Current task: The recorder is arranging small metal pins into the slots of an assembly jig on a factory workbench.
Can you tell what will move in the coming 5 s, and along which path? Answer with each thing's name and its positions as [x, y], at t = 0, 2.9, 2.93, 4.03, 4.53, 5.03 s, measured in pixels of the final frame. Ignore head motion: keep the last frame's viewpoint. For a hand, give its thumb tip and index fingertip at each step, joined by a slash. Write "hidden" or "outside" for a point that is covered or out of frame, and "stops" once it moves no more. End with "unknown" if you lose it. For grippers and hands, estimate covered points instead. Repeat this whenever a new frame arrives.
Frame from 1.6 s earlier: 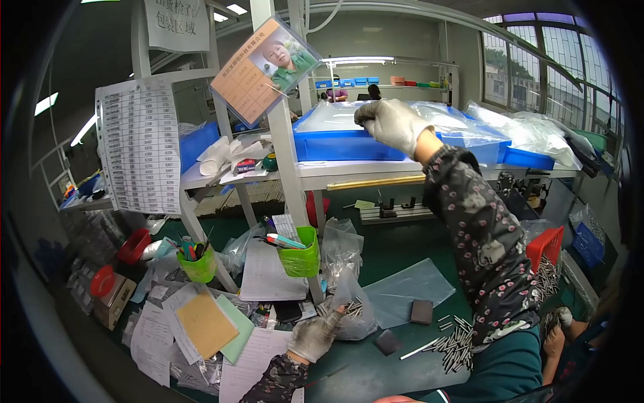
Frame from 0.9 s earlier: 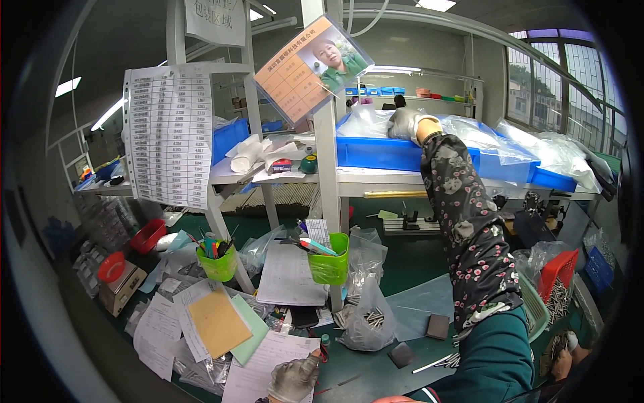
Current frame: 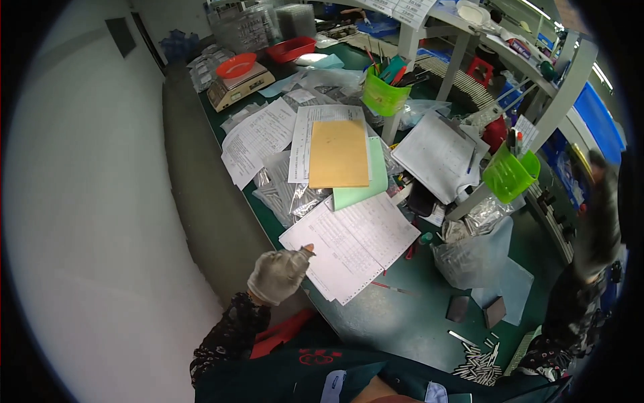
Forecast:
empty clear plastic bag: hidden [422, 316] [425, 321] [393, 358] [415, 349] [428, 348]
left hand: [304, 262]/[310, 246] [379, 296]/[382, 265] [384, 322]/[391, 280] [396, 352]/[405, 344] [380, 361]/[402, 355] [371, 335]/[387, 335]
right hand: [587, 197]/[598, 160] [422, 355]/[429, 358] [418, 360]/[426, 365] [377, 388]/[395, 391] [402, 375]/[424, 366] [403, 372]/[414, 364]

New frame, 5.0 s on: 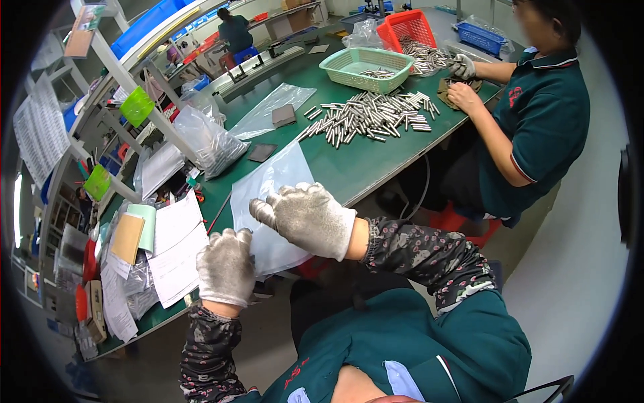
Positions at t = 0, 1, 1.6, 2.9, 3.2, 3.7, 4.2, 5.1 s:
empty clear plastic bag: [270, 191] [263, 155] [261, 131] stops
left hand: [243, 257]/[242, 239] [255, 185]/[250, 183] [232, 136]/[228, 132] [309, 353]/[306, 354] [299, 346]/[296, 346] [283, 343]/[283, 343] [263, 254]/[262, 237] [290, 189]/[284, 172]
right hand: [276, 222]/[256, 206] [264, 168]/[261, 141] [287, 179]/[276, 160] [323, 207]/[317, 195] [280, 172]/[269, 154] [284, 197]/[283, 188] [340, 162]/[338, 138] [318, 165]/[320, 140]

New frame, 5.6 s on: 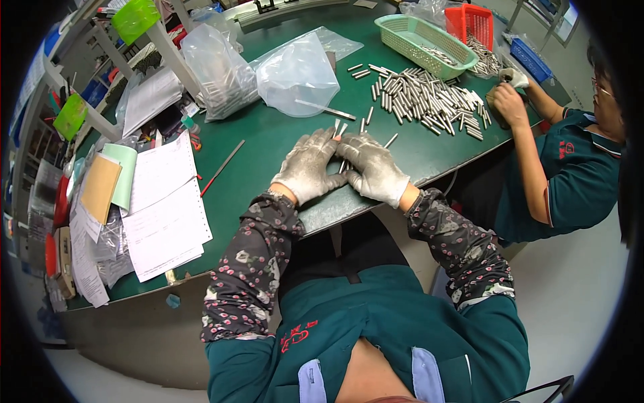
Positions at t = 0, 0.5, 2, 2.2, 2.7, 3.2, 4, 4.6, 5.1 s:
bunch of metal pins: [344, 153] [310, 184] [325, 177] [331, 174] [340, 180] [322, 188] [337, 187] [332, 188] [321, 193]
left hand: [344, 178]/[333, 134] [309, 210]/[289, 162] [320, 199]/[312, 166] [327, 189]/[318, 164] [327, 189]/[326, 174] [295, 198]/[289, 178] [326, 205]/[324, 176] [325, 196]/[317, 165] [308, 212]/[298, 189]
right hand: [348, 172]/[337, 151] [327, 185]/[315, 160] [357, 190]/[351, 179] [362, 186]/[352, 177] [375, 175]/[363, 170] [354, 206]/[341, 168] [345, 205]/[341, 172] [338, 213]/[335, 163] [330, 214]/[323, 171]

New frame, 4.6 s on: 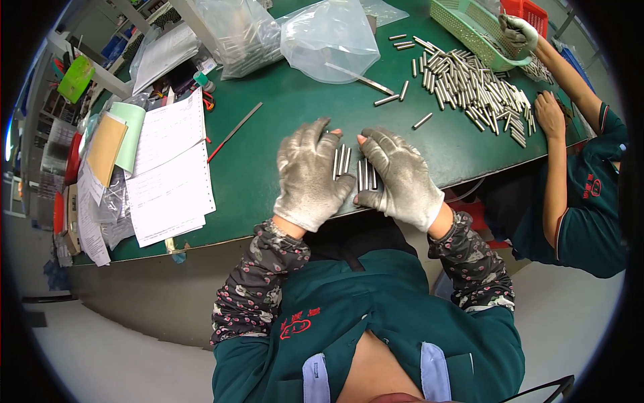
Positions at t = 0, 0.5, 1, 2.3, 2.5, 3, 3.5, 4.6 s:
bunch of metal pins: [354, 168] [342, 172] [353, 173] [353, 172] [348, 173] [356, 172] [360, 170] [339, 184]
left hand: [345, 176]/[341, 141] [325, 191]/[316, 164] [343, 195]/[339, 157] [310, 199]/[323, 165] [311, 182]/[327, 175] [317, 188]/[320, 174] [319, 176]/[309, 169] [326, 206]/[319, 160]
right hand: [357, 198]/[362, 141] [348, 197]/[347, 148] [356, 197]/[356, 144] [406, 160]/[386, 150] [370, 149]/[343, 141] [378, 124]/[375, 117] [397, 168]/[395, 144] [335, 218]/[330, 152]

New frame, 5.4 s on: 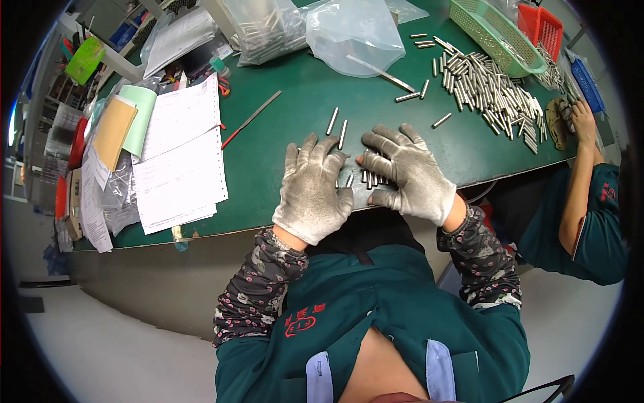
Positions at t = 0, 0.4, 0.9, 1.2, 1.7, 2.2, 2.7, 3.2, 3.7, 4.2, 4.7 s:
bunch of metal pins: [363, 176] [365, 172] [355, 178] [354, 177] [371, 171] [373, 171] [374, 171] [370, 174] [366, 179] [394, 167] [419, 164]
single metal pin: [442, 120] [442, 120] [442, 120] [442, 120] [442, 120] [452, 144] [415, 165] hidden hidden hidden hidden
left hand: [348, 192]/[340, 157] [347, 204]/[338, 138] [321, 191]/[335, 168] [331, 188]/[339, 163] [327, 201]/[332, 180] [300, 189]/[297, 183] [347, 207]/[346, 149] [338, 211]/[354, 158] [346, 201]/[358, 158] [374, 229]/[379, 167] [398, 220]/[409, 158]
right hand: [370, 203]/[363, 157] [373, 210]/[376, 141] [354, 209]/[354, 150] [360, 211]/[363, 146] [416, 185]/[421, 136] [458, 143]/[451, 134] [400, 197]/[394, 134] [387, 200]/[373, 149] [379, 196]/[371, 153] [419, 213]/[416, 161] [436, 205]/[439, 164]

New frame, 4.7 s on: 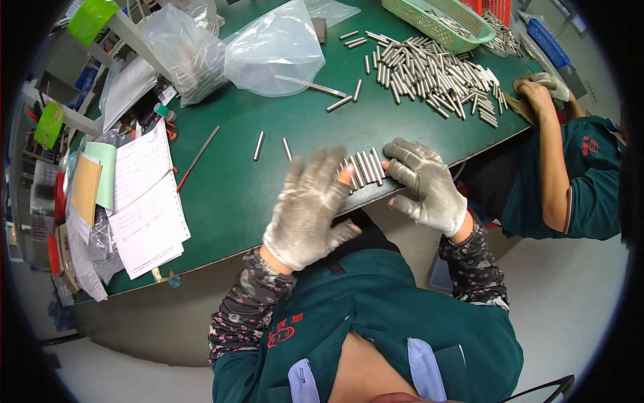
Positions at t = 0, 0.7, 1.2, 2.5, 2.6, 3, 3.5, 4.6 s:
bunch of metal pins: [360, 169] [328, 184] [328, 184] [328, 184] [328, 184] [328, 184] [328, 184] [311, 195]
left hand: [353, 228]/[350, 166] [290, 163]/[290, 156] [298, 212]/[287, 171] [271, 212]/[275, 187] [264, 212]/[268, 189] [256, 215]/[259, 193] [277, 209]/[277, 192] [299, 200]/[298, 195]
right hand: [391, 205]/[386, 163] [392, 186]/[389, 161] [392, 187]/[391, 168] [388, 183]/[384, 165] [386, 183]/[380, 168] [378, 188]/[368, 172] [389, 181]/[384, 166] [308, 201]/[297, 173]

